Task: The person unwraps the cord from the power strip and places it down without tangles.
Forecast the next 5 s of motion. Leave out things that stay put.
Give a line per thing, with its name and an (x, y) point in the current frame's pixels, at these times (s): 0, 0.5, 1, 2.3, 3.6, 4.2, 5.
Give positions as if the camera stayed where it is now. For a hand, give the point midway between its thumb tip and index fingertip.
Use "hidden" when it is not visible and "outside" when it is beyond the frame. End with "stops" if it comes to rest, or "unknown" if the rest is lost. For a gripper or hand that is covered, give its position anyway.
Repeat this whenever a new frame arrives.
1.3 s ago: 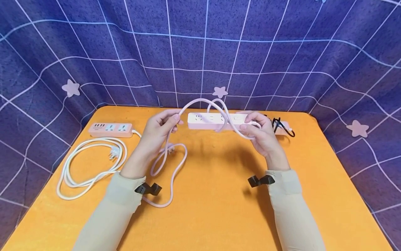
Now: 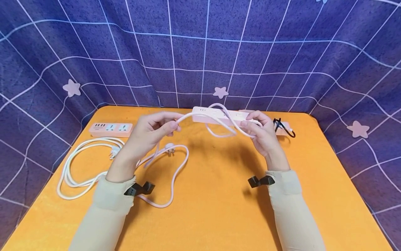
left hand: (175, 121) (179, 135) (181, 144) (192, 180) (175, 202) (199, 160) (214, 176)

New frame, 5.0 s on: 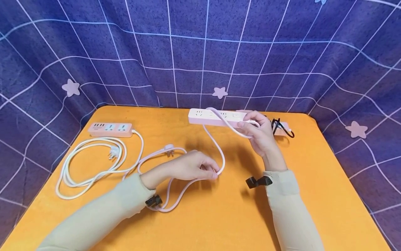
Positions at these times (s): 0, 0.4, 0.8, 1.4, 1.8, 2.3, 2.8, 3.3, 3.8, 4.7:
pale pink power strip with pink cord: (219, 117) (219, 117) (217, 119) (216, 123) (215, 125) (214, 125) (215, 122) (216, 118) (215, 118) (211, 119)
left hand: (213, 176) (211, 171) (205, 157) (191, 136) (181, 122) (170, 118) (159, 126) (152, 132) (151, 144) (145, 151)
right hand: (238, 123) (240, 123) (240, 125) (239, 126) (237, 128) (237, 127) (236, 126) (236, 123) (235, 124) (229, 123)

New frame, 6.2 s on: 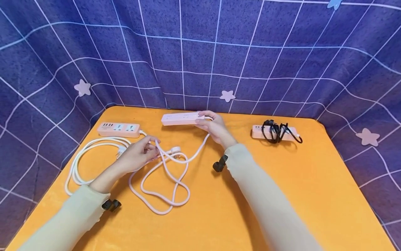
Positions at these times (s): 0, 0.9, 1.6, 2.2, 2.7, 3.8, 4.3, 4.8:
pale pink power strip with pink cord: (184, 119) (177, 125) stops
left hand: (156, 147) (153, 147) (152, 147) (152, 150) (151, 151) (148, 151) (140, 127) (170, 145)
right hand: (193, 119) (185, 126) (185, 130) (187, 130) (193, 127) (199, 126) (256, 114) (278, 123)

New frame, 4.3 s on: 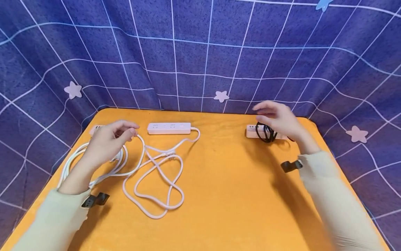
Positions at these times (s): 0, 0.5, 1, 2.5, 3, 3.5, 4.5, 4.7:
left hand: (133, 129) (164, 147) (171, 145) (207, 139) (224, 139) (231, 143) stops
right hand: (249, 114) (271, 123) (272, 125) (286, 124) (282, 128) (278, 133) (273, 135) (275, 135)

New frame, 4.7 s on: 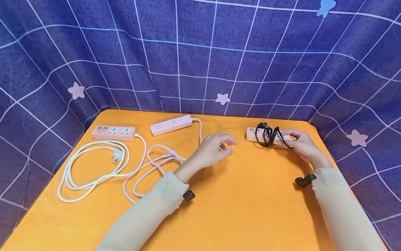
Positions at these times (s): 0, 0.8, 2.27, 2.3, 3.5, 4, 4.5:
pink power strip with black cord: (268, 137) (269, 126) (224, 133) (224, 132) (221, 139) stops
left hand: (230, 147) (223, 142) (182, 118) (182, 118) (195, 127) (196, 129) (196, 131)
right hand: (276, 138) (280, 129) (239, 134) (239, 134) (236, 141) stops

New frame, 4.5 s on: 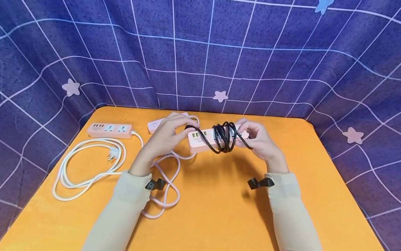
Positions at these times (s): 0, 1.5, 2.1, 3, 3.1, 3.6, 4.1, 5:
pink power strip with black cord: (218, 138) (218, 138) (220, 131) (228, 117) stops
left hand: (193, 128) (192, 128) (190, 125) (195, 135) (195, 138) (196, 147) (193, 147) (190, 142)
right hand: (232, 140) (232, 139) (232, 134) (240, 125) stops

